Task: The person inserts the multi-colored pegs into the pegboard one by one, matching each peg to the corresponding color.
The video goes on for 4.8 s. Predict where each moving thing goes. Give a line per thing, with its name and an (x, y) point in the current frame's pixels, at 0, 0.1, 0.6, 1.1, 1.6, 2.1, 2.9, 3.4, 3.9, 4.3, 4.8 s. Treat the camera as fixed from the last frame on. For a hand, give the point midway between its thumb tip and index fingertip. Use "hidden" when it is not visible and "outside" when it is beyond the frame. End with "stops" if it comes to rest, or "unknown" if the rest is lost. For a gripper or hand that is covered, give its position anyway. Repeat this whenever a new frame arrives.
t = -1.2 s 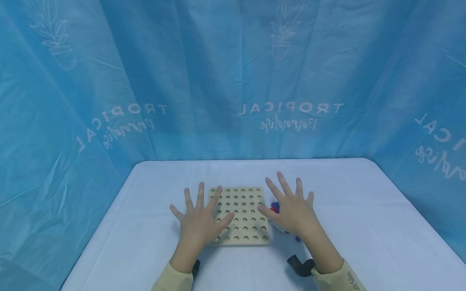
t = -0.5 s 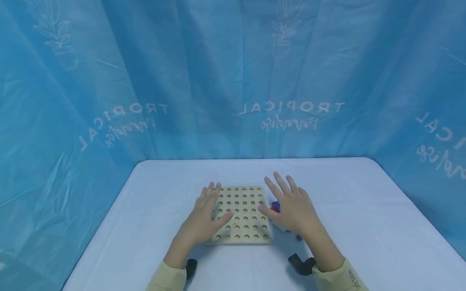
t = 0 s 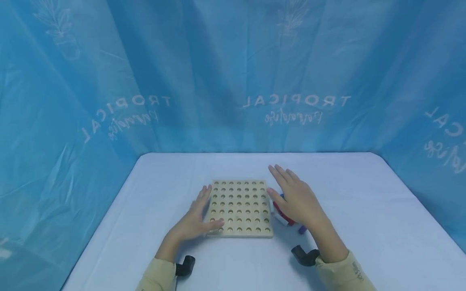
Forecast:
yellow peg: hidden hidden hidden (292, 188) (292, 188) (292, 187) (288, 178) (277, 175) (259, 174) (254, 175) (254, 176)
right hand: (270, 179) (271, 178) (283, 173) (292, 186) (292, 190) (293, 188) (287, 180) (276, 176) (258, 175) (253, 177) (253, 178)

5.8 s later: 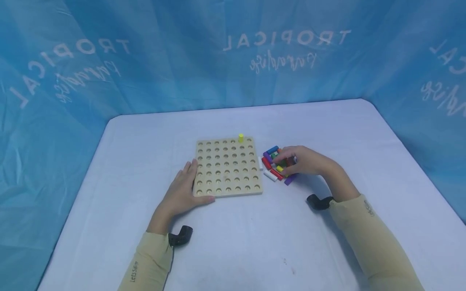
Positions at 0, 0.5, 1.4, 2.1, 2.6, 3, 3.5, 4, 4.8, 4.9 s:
yellow peg: (280, 169) (279, 170) (277, 163) (258, 133) (250, 136) stops
blue peg: (272, 150) (272, 150) (272, 150) (272, 150) (272, 150) (272, 150) (272, 150) (269, 145) (262, 140) (261, 140)
right hand: (278, 170) (279, 174) (277, 164) (259, 136) (252, 138) (250, 139) (258, 139) (266, 148) (263, 143) (262, 142)

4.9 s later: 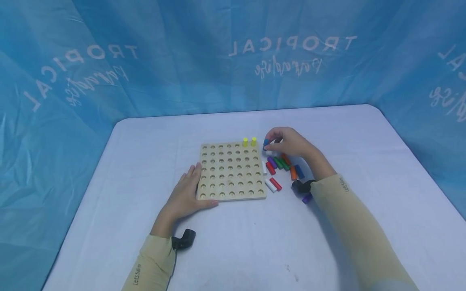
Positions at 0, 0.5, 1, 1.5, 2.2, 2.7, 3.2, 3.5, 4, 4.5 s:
blue peg: (266, 144) (251, 144) (247, 147) stops
blue peg: (299, 171) (299, 171) (299, 171) (299, 171) (299, 171) (299, 171) (299, 169) (298, 167) (292, 156) (267, 144)
right hand: (266, 146) (252, 147) (247, 149) (247, 151) (269, 146) (296, 165) (296, 170) (298, 168) (290, 157) (266, 145)

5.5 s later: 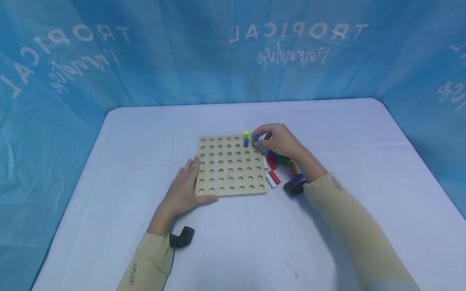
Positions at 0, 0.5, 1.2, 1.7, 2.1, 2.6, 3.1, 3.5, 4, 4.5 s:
green peg: (280, 157) (280, 157) (280, 157) (279, 155) (280, 151) (274, 141) (258, 144) (249, 146) stops
right hand: (254, 141) (254, 143) (275, 149) (277, 158) (279, 152) (274, 143) (258, 144) (249, 147) stops

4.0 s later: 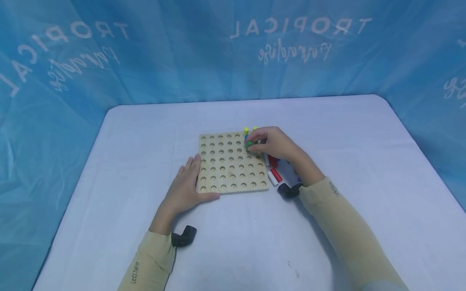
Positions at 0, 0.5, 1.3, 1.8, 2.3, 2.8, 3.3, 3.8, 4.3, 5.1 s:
green peg: hidden hidden (287, 154) (286, 149) (284, 145) (266, 144) (259, 145) stops
right hand: (248, 146) (251, 144) (283, 158) (284, 153) (282, 148) (265, 145) (258, 147) (255, 147) (259, 146) (274, 156)

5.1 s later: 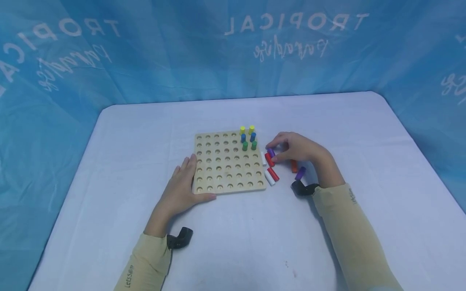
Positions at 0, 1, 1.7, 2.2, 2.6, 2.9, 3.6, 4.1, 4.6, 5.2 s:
purple peg: (272, 152) (270, 145) (259, 146) (248, 151) (247, 152) stops
right hand: (270, 155) (269, 147) (257, 149) (247, 154) (246, 155) (245, 157) (261, 147) (286, 155) (303, 169) (300, 172)

